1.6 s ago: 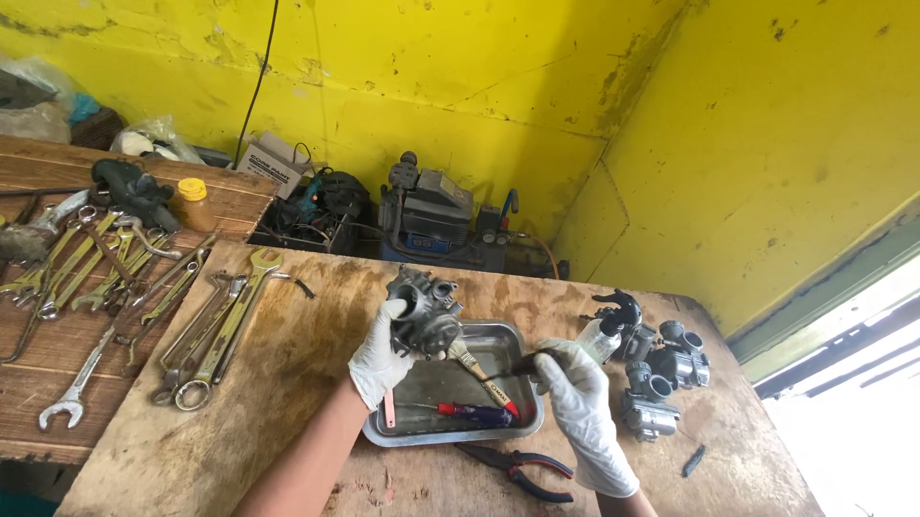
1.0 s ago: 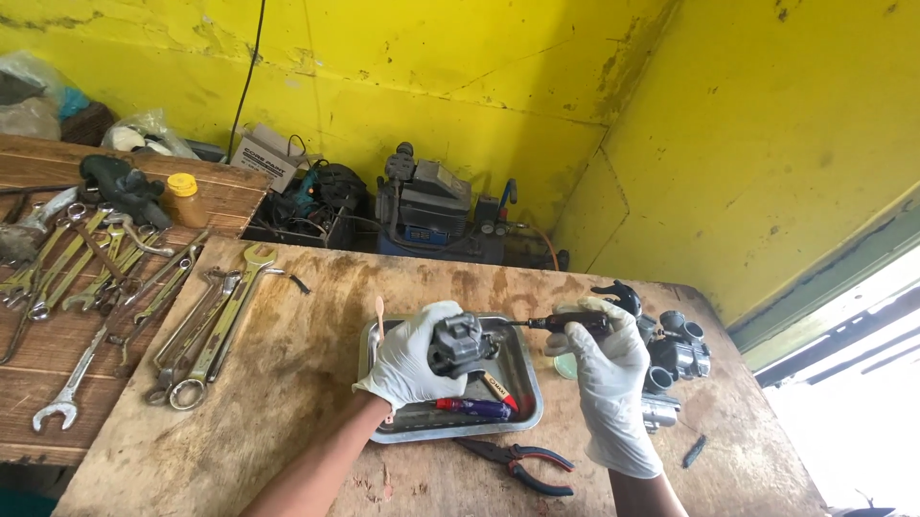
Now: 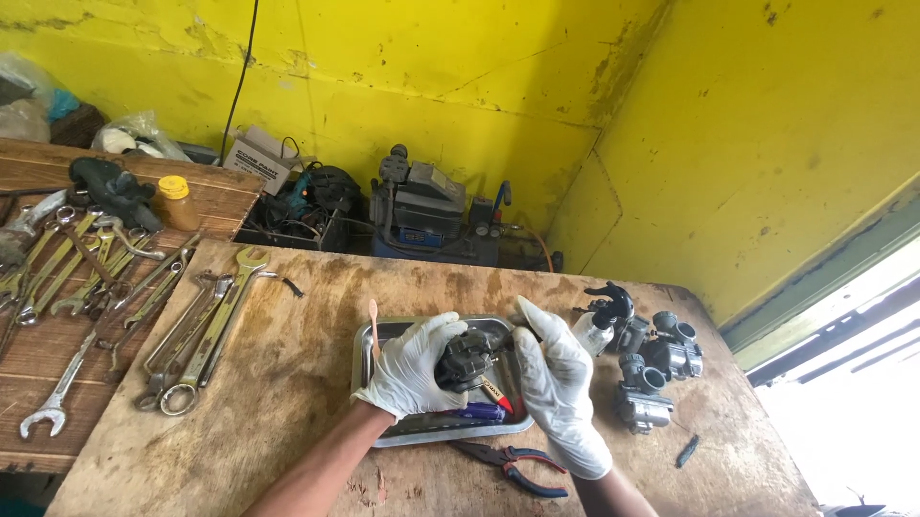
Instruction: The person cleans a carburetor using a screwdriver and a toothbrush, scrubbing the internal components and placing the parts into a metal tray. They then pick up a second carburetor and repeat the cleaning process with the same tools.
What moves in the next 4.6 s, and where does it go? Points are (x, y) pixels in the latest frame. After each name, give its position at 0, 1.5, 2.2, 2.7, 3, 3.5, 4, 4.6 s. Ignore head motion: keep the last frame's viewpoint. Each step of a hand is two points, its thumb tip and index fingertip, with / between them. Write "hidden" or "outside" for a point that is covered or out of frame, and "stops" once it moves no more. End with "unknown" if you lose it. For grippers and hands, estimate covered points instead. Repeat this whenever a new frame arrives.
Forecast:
black-handled screwdriver: (517, 336) (520, 325) (575, 334) (520, 360) (523, 361) (528, 371) (527, 372) (519, 367)
right hand: (522, 335)/(526, 301) (519, 321)/(528, 286) (559, 340)/(546, 323) (499, 363)/(493, 354) (499, 367)/(495, 360) (498, 386)/(497, 371) (501, 378)/(504, 374) (499, 371)/(498, 367)

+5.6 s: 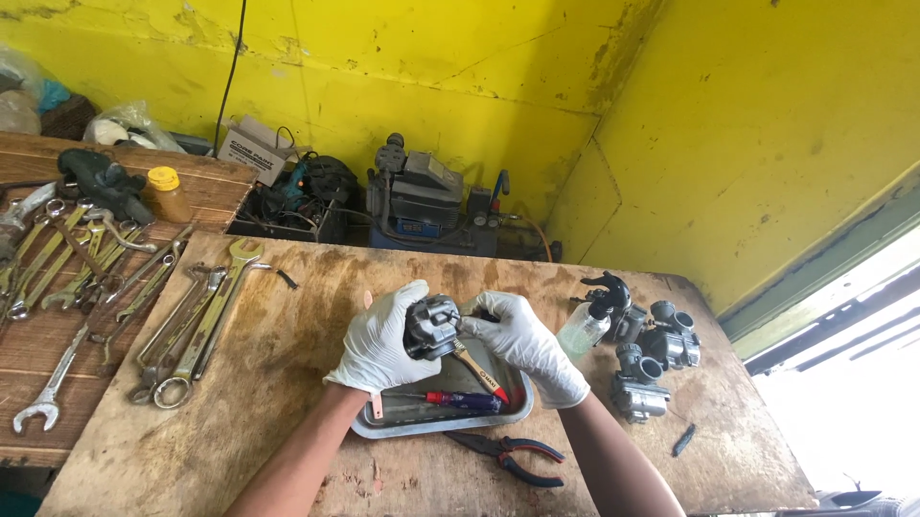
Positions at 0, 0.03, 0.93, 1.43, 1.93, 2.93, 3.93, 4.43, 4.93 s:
dirty gray metal carburetor: (431, 326) (430, 325) (429, 327) (433, 333) (435, 335) (440, 340) (445, 345) stops
black-handled screwdriver: (483, 316) (482, 315) (479, 319) (487, 324) (487, 326) (507, 318) stops
left hand: (433, 353)/(424, 289) (431, 353)/(422, 287) (429, 359)/(424, 290) (431, 363)/(429, 295) (432, 366)/(430, 297) (437, 372)/(437, 303) (443, 376)/(440, 308) stops
right hand: (453, 327)/(463, 324) (451, 326)/(462, 324) (453, 333)/(463, 329) (462, 334)/(466, 329) (466, 335)/(466, 327) (532, 290)/(526, 287) (486, 307)/(515, 269) (508, 295)/(514, 266) (510, 294)/(520, 269)

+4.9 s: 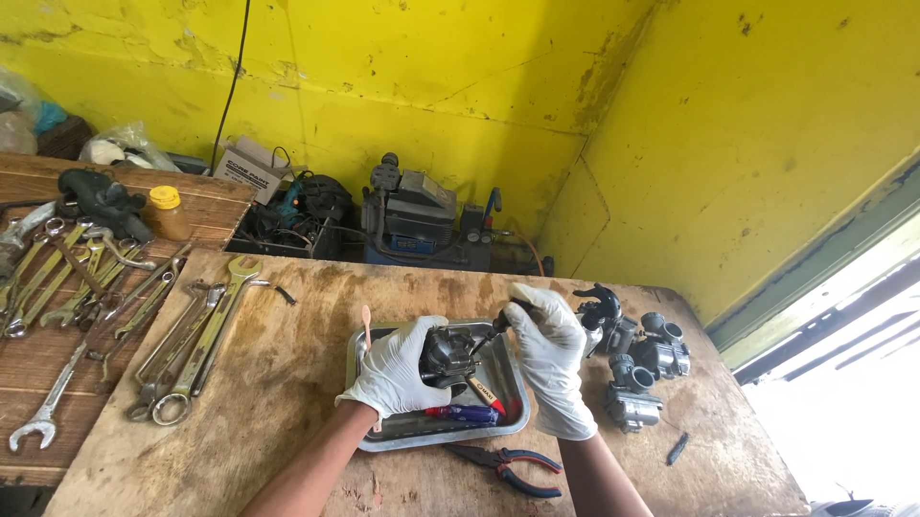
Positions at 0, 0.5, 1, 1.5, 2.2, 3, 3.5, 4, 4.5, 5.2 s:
dirty gray metal carburetor: (447, 356) (448, 356) (450, 358) (458, 368) (453, 369) (446, 363) (433, 365) (454, 365) (438, 362) (429, 366)
black-handled screwdriver: (502, 323) (503, 322) (500, 323) (510, 332) (507, 327) (521, 334) (517, 387) (508, 402) (495, 370) (479, 367)
left hand: (447, 389)/(443, 323) (448, 390)/(445, 324) (448, 389)/(446, 326) (454, 399)/(457, 338) (453, 400)/(452, 337) (444, 390)/(446, 325) (436, 392)/(435, 330) (456, 388)/(456, 341) (441, 388)/(442, 322) (429, 396)/(434, 330)
right hand: (507, 304)/(517, 281) (511, 305)/(519, 273) (501, 312)/(518, 276) (513, 320)/(524, 285) (524, 328)/(523, 291) (533, 346)/(541, 311) (524, 393)/(518, 382) (510, 407)/(510, 409) (468, 375)/(468, 364) (459, 373)/(461, 374)

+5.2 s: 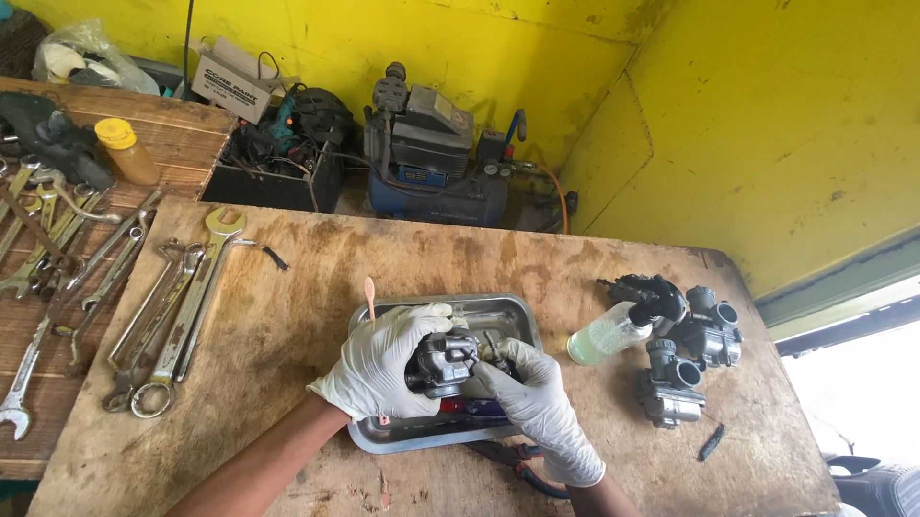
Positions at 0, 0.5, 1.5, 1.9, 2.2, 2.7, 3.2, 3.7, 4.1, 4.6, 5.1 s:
dirty gray metal carburetor: (441, 363) (441, 367) (425, 347) (441, 354) (445, 356) (447, 323) (428, 320) (417, 322) (415, 315) (419, 324) (424, 325)
black-handled screwdriver: (499, 359) (492, 362) (519, 357) (484, 344) (481, 340) (532, 330) (501, 348) (483, 359) (493, 410) (469, 400) (465, 397)
left hand: (441, 395)/(449, 322) (438, 397)/(453, 325) (427, 379)/(425, 312) (436, 382)/(436, 321) (448, 384)/(437, 320) (359, 337)/(356, 246) (371, 325)/(412, 284) (389, 308)/(406, 292) (384, 303)/(418, 285) (403, 318)/(414, 281) (406, 318)/(390, 271)
right hand: (475, 365)/(478, 366) (470, 369)/(486, 379) (509, 364)/(498, 345) (431, 372)/(454, 311) (424, 365)/(448, 317) (471, 330)/(499, 291) (447, 339)/(478, 304) (439, 366)/(462, 315) (488, 423)/(481, 381) (469, 414)/(466, 385) (467, 410)/(463, 382)

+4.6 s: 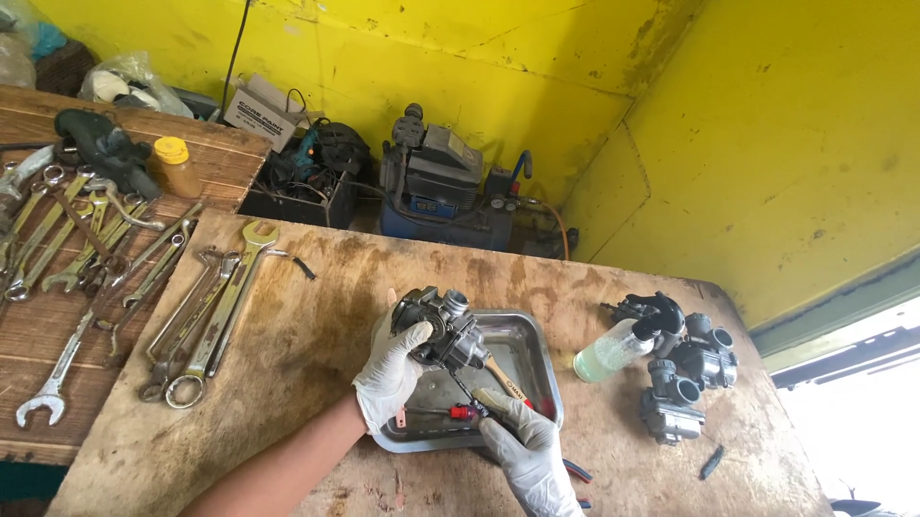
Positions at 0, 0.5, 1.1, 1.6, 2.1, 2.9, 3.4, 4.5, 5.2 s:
black-handled screwdriver: (482, 409) (478, 407) (477, 408) (480, 415) (475, 410) (477, 393) (476, 391) (477, 390) (475, 398)
left hand: (427, 323)/(435, 294) (429, 325)/(411, 285) (430, 325)/(392, 284) (436, 333)/(429, 289) (437, 331)/(436, 297) (434, 328)/(408, 289) (439, 331)/(417, 294) (444, 332)/(412, 292) (439, 330)/(402, 293)
right hand: (481, 423)/(479, 395) (480, 418)/(475, 393) (484, 420)/(473, 398) (490, 409)/(481, 411) (489, 423)/(476, 413) (476, 402)/(478, 387) (476, 400)/(470, 380) (469, 392)/(469, 370) (462, 394)/(461, 378)

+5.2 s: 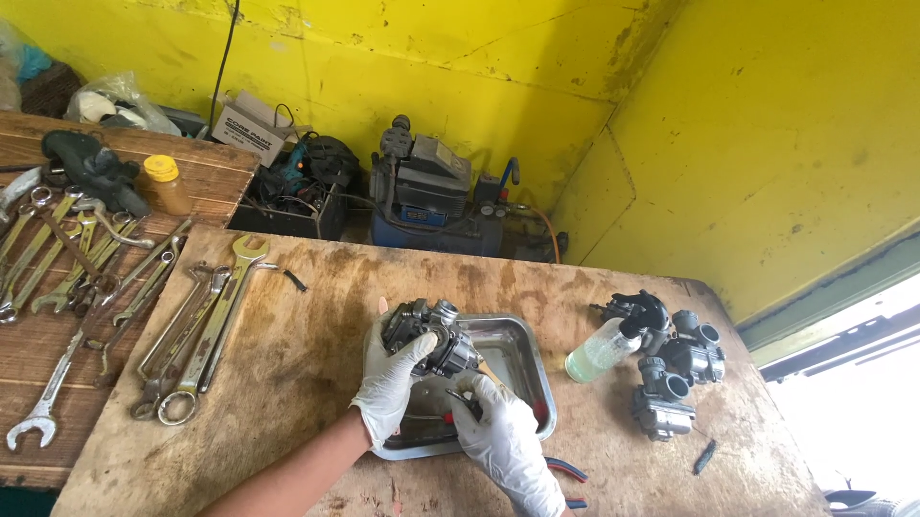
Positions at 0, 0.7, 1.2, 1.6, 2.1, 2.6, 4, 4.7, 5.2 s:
right hand: (455, 401)/(454, 384) (480, 411)/(470, 381) (472, 407)/(466, 388) (473, 409)/(466, 389) (480, 406)/(462, 388) (472, 400)/(468, 383) (487, 412)/(477, 388) (486, 412)/(476, 389) (493, 404)/(474, 391)

